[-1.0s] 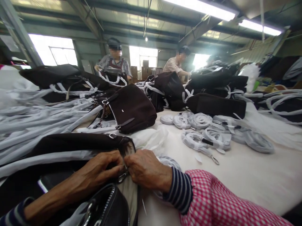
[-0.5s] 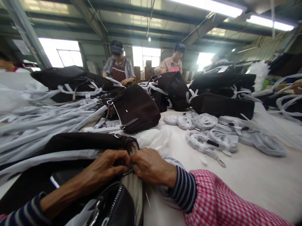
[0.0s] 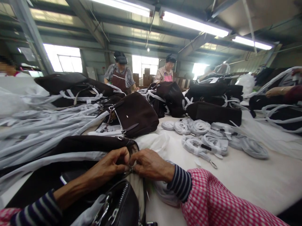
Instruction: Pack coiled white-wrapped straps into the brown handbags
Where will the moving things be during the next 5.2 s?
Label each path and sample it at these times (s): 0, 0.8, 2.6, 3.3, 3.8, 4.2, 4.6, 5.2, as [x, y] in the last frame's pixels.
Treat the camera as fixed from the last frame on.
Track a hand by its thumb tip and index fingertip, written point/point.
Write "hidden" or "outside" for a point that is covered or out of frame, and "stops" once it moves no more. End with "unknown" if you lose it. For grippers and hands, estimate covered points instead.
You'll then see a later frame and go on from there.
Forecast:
dark brown handbag with leopard charm: [85, 179] [84, 182] [99, 148] [102, 147] [97, 152] [89, 163] [80, 174] [83, 178]
coiled white-wrapped strap: [165, 188] [166, 189] hidden hidden [177, 168] [175, 168] [171, 170] [166, 186]
left hand: [129, 167]/[126, 164] [134, 164]/[137, 162] unknown
right hand: [136, 167]/[129, 169] [137, 161]/[136, 162] [157, 159]/[157, 161] [137, 153]/[138, 158] [136, 159]/[137, 161] [135, 159]/[135, 162] [135, 157]/[135, 162] [135, 157]/[136, 162]

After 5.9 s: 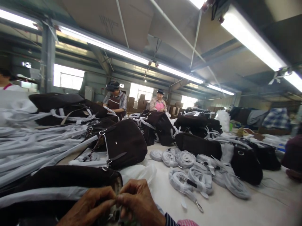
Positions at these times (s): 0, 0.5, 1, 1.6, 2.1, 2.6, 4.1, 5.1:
dark brown handbag with leopard charm: [71, 198] [43, 223] outside outside outside outside outside hidden
left hand: [118, 200]/[113, 213] [115, 201]/[111, 213] [98, 209]/[113, 213] unknown
right hand: [116, 198]/[119, 201] [113, 198]/[119, 201] [141, 191]/[142, 193] outside/[153, 205] [140, 206]/[144, 212] outside outside/[106, 220] unknown

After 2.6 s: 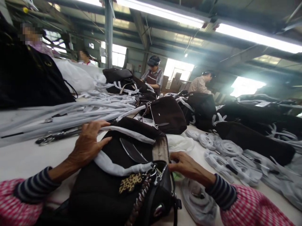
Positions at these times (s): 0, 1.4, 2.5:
dark brown handbag with leopard charm: [118, 179] [131, 169] hidden
left hand: [110, 134]/[109, 125] [130, 122]/[128, 117] unknown
right hand: [167, 167]/[175, 167] [160, 159]/[161, 156] unknown

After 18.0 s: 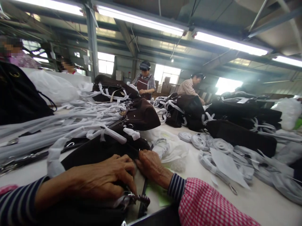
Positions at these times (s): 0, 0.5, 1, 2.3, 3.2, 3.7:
dark brown handbag with leopard charm: [97, 176] [97, 176] [96, 177] [95, 183] [95, 183] [97, 173]
small green paper slip: hidden hidden hidden hidden [155, 177] [146, 155]
left hand: [123, 190]/[135, 199] [134, 171]/[123, 178] [131, 172]/[127, 173] [134, 169]/[131, 173] stops

